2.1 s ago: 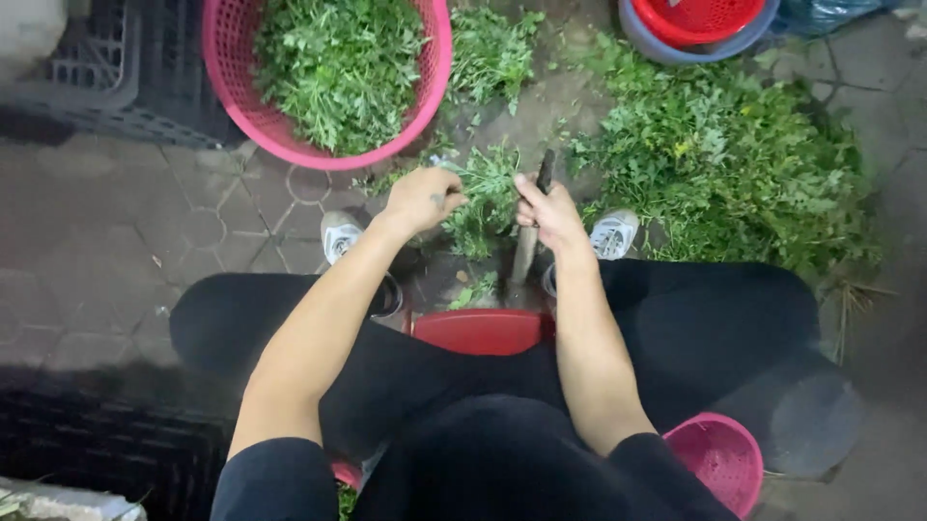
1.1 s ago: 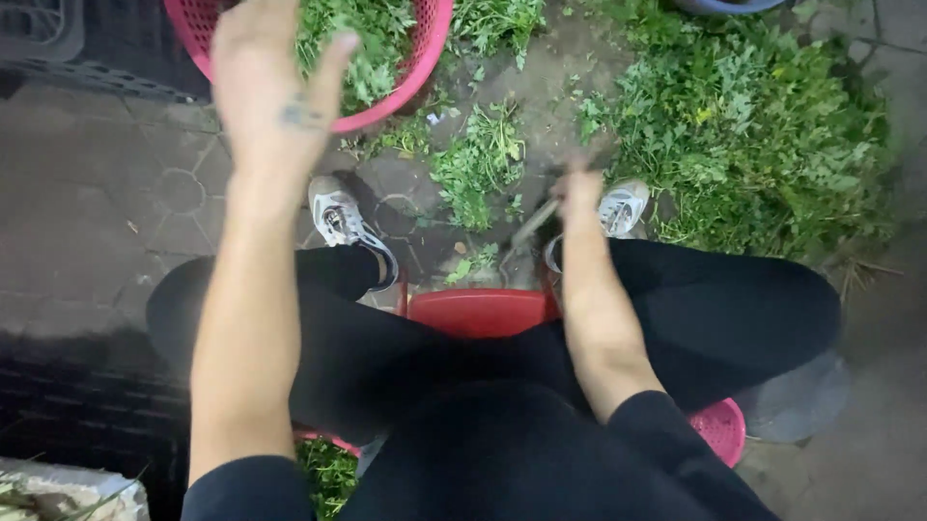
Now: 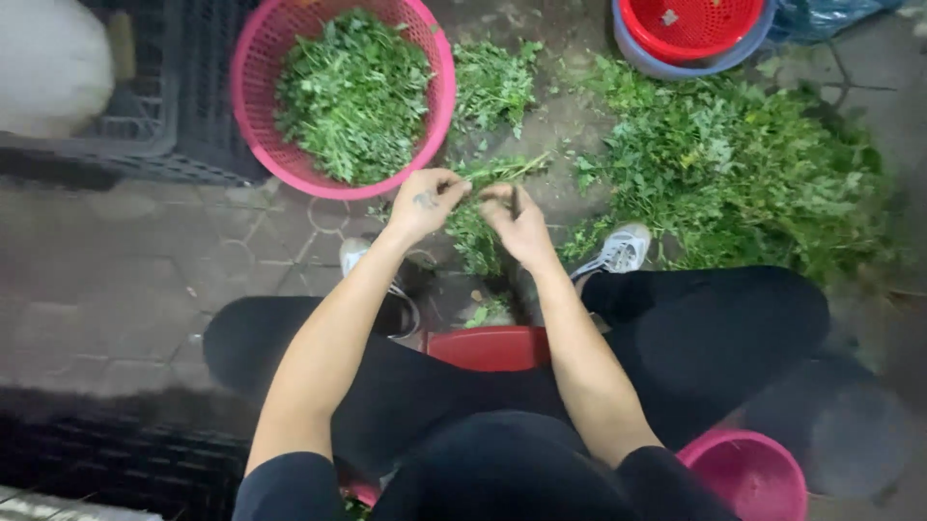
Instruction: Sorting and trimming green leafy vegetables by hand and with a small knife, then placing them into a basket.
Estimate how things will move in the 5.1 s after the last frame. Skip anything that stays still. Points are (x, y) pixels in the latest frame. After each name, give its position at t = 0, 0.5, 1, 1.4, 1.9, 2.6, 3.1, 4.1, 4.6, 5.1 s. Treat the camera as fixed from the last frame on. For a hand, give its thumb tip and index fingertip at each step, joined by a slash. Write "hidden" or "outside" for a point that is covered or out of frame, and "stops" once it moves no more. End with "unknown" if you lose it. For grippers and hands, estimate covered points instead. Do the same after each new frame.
small knife: (514, 205) (505, 246) (602, 216) (525, 261) (523, 247) (538, 205) (532, 224) (517, 230) (511, 256) (516, 234)
leafy green sprig: hidden hidden hidden hidden (488, 212) (491, 203) (496, 191) (482, 188) (464, 160) (483, 190)
left hand: (466, 186)/(467, 192) (459, 197)/(464, 203) (444, 161)/(441, 150) (369, 131)/(359, 99) (424, 149)/(423, 122) (469, 211)/(466, 201) (463, 192)/(467, 185) (455, 179)/(462, 174) (446, 168)/(452, 171) (462, 208)/(463, 204)
right hand: (481, 206)/(482, 193) (497, 172)/(496, 207) (683, 183)/(641, 190) (518, 242)/(517, 249) (497, 231)/(503, 228) (515, 207)/(522, 195) (525, 172)/(532, 168) (504, 170)/(519, 187) (524, 196)/(495, 217) (508, 177)/(504, 199)

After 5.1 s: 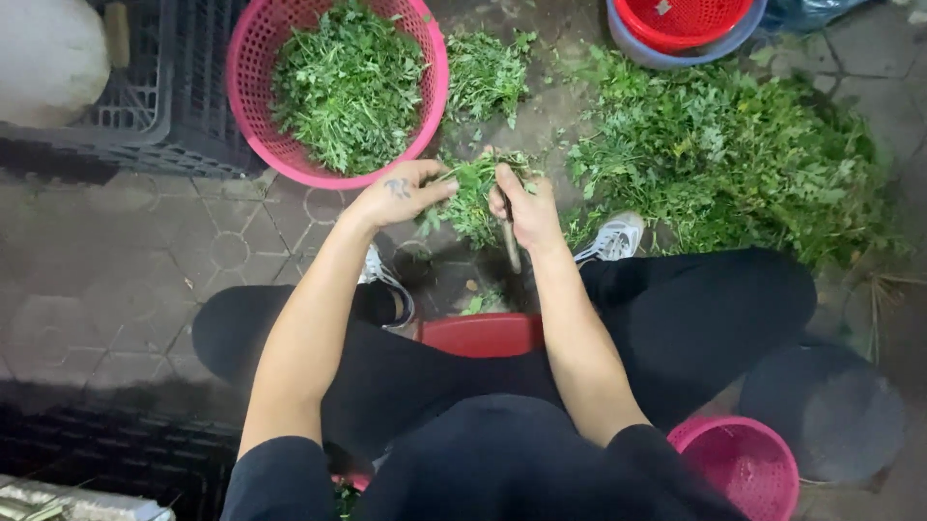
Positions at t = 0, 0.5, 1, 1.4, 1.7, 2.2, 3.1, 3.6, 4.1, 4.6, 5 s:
small knife: (508, 220) (526, 211) (557, 222) (513, 247) (501, 248) (544, 207) (505, 224) (546, 229) (523, 199) (540, 187) (544, 187)
leafy green sprig: (475, 177) (511, 168) (466, 168) hidden hidden hidden hidden hidden hidden hidden hidden
leafy green sprig: hidden hidden hidden (482, 223) (470, 212) (487, 176) (488, 176) hidden hidden hidden hidden
leafy green sprig: hidden hidden hidden hidden hidden hidden hidden hidden (497, 205) (486, 165) (494, 167)
left hand: (454, 194)/(455, 190) (491, 187)/(480, 202) (445, 173)/(441, 175) (338, 112)/(323, 79) (381, 137)/(373, 112) (470, 205)/(463, 149) (479, 200)/(461, 210) (341, 128)/(269, 60) (358, 191)/(348, 135) (435, 169)/(438, 146) (480, 166)/(471, 178)
right hand: (500, 164)/(497, 186) (549, 123)/(553, 142) (586, 175)/(575, 186) (502, 237)/(509, 233) (484, 235)/(495, 230) (524, 179)/(531, 183) (524, 139)/(525, 159) (544, 203)/(542, 204) (514, 207)/(527, 201) (513, 186)/(520, 180) (557, 141)/(515, 154)

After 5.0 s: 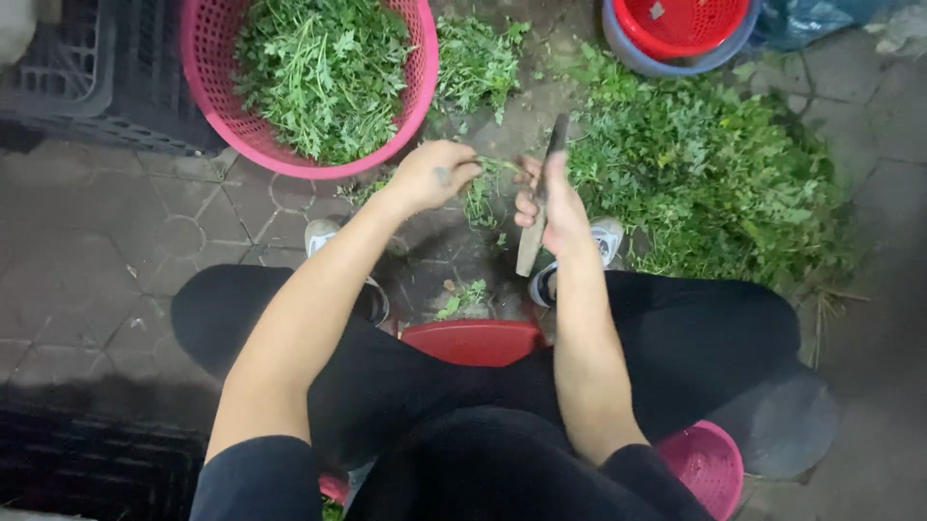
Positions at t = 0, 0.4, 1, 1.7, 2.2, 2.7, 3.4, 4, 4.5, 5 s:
small knife: (543, 195) (495, 209) (514, 213) (518, 182) (537, 190) (542, 204) (480, 227) (491, 220) (552, 190) (554, 198)
leafy green sprig: (492, 171) (475, 184) hidden hidden hidden hidden hidden hidden hidden hidden
leafy green sprig: hidden hidden (478, 190) (463, 183) (477, 172) (484, 185) hidden hidden hidden hidden
leafy green sprig: hidden hidden hidden hidden hidden hidden (478, 191) (486, 192) (497, 174) (492, 182)
left hand: (479, 169)/(468, 181) (464, 178)/(462, 195) (337, 91)/(306, 41) (420, 118)/(413, 88) (465, 159)/(468, 155) (478, 181)/(481, 180) (363, 91)/(346, 58) (401, 124)/(392, 85) (483, 147)/(481, 146) (465, 179)/(467, 184)
right hand: (563, 151)/(514, 158) (490, 170)/(487, 174) (507, 177)/(511, 173) (492, 169)/(491, 171) (568, 149)/(523, 135) (597, 143)/(577, 156) (475, 225)/(479, 214) (484, 224)/(492, 225) (526, 183)/(525, 174) (529, 189)/(535, 188)

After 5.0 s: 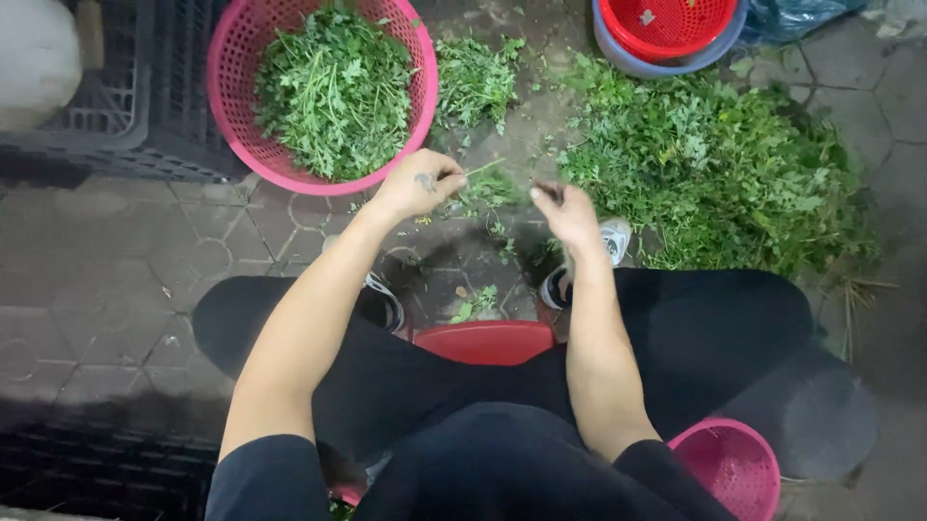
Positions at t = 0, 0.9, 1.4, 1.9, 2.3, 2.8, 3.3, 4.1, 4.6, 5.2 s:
small knife: (552, 197) (520, 260) (406, 249) (685, 202) (528, 138) (524, 156) (538, 253) (499, 209) (510, 174) (536, 209)
clump of yellowish leaf scraps: (400, 155) (400, 155) (399, 160) (648, 112) hidden hidden hidden hidden hidden hidden
bunch of leafy greens: (477, 82) (477, 82) (477, 82) (477, 82) (477, 82) (477, 92) (462, 129) stops
leafy green sprig: hidden hidden hidden hidden hidden hidden hidden hidden (473, 182) (462, 163)
left hand: (461, 182)/(464, 187) (301, 94)/(288, 64) (337, 176)/(326, 134) (374, 185)/(370, 144) (394, 201)/(390, 154) (400, 212)/(396, 155) (403, 217)/(395, 174) (424, 220)/(411, 188) (429, 166)/(426, 158) (435, 179)/(420, 190)
right hand: (526, 189)/(533, 189) (534, 214)/(513, 224) (403, 241)/(402, 238) (688, 197)/(699, 199) (523, 113)/(517, 121) (509, 140)/(517, 142) (521, 241)/(517, 236) (502, 217)/(503, 209) (481, 191)/(496, 185) (521, 186)/(517, 185)

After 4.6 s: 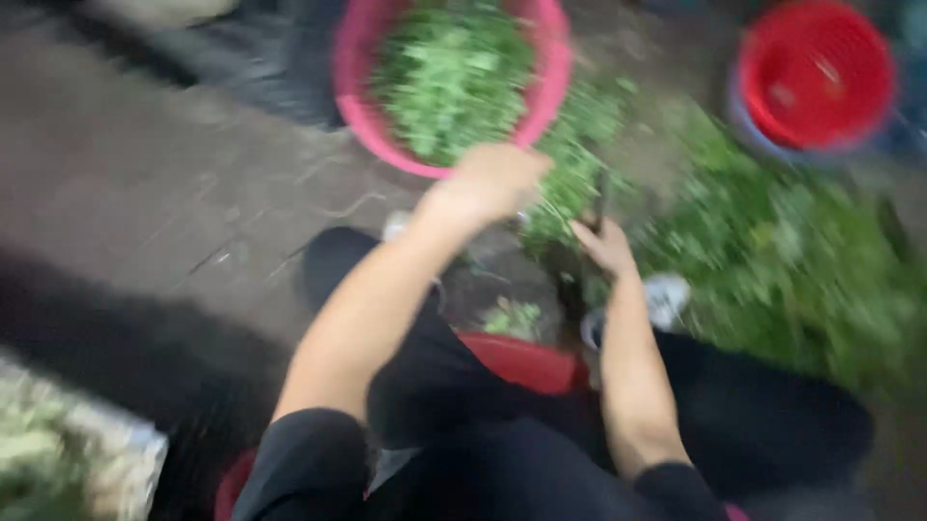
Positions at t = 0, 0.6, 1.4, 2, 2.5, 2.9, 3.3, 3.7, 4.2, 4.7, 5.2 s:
small knife: (598, 214) (623, 265) (611, 271) (607, 247) (556, 288) (540, 274) (513, 271) (555, 242) (588, 250) (587, 289) (623, 283)
leafy green sprig: (558, 210) (565, 195) (580, 233) (556, 248) hidden hidden hidden hidden hidden hidden hidden
leafy green sprig: hidden (525, 248) (525, 248) (525, 248) (525, 248) (525, 248) (522, 237) (536, 235) (548, 236) (559, 224) (558, 235)
left hand: (535, 190)/(535, 181) (533, 202)/(513, 208) (552, 238)/(533, 250) (564, 240)/(563, 251) (462, 107)/(464, 67) (499, 165)/(501, 121) (510, 185)/(517, 137) (513, 166)/(512, 124) (543, 227)/(543, 211) (547, 222)/(539, 208) (555, 227)/(552, 228)
right hand: (564, 222)/(578, 219) (617, 238)/(611, 234) (672, 218)/(649, 233) (597, 217)/(600, 222) (551, 262)/(555, 264) (531, 252)/(534, 255) (502, 267)/(502, 248) (530, 231)/(534, 232) (570, 222)/(577, 230) (603, 231)/(585, 222) (693, 235)/(649, 244)

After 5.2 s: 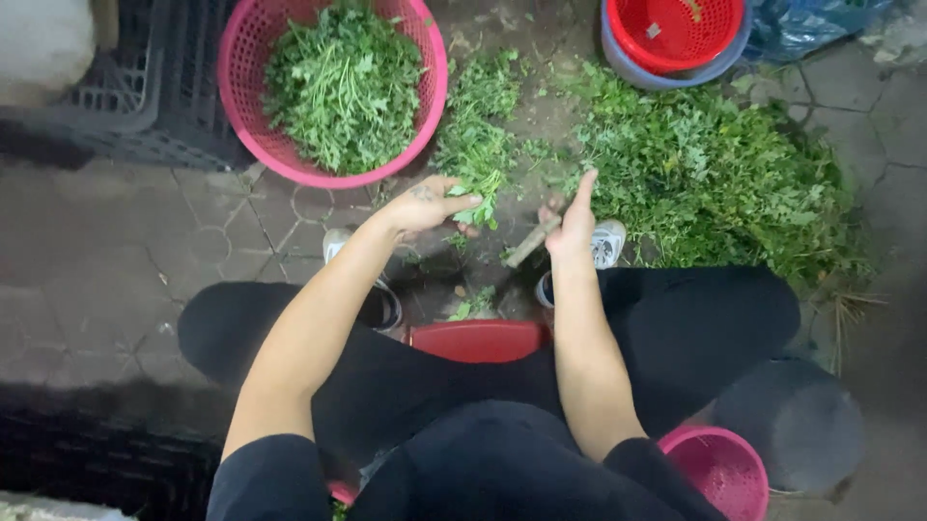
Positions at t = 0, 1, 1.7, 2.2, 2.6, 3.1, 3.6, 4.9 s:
small knife: (547, 227) (503, 241) (569, 187) (491, 210) (506, 233) (547, 264) (526, 251) hidden
bunch of leafy greens: (478, 116) (478, 116) (478, 116) (464, 119) (454, 153) (434, 165) stops
left hand: (468, 191)/(467, 194) (358, 111)/(342, 62) (378, 166)/(371, 116) (374, 176)/(370, 128) (402, 185)/(395, 130) (381, 193)/(376, 141) (373, 196)/(367, 142) (363, 176)/(352, 122)
right hand: (591, 164)/(560, 185) (489, 225)/(496, 223) (559, 194)/(572, 194) (486, 171)/(505, 178) (487, 200)/(495, 205) (538, 220)/(542, 220) (516, 215)/(519, 213) (434, 210)/(424, 199)

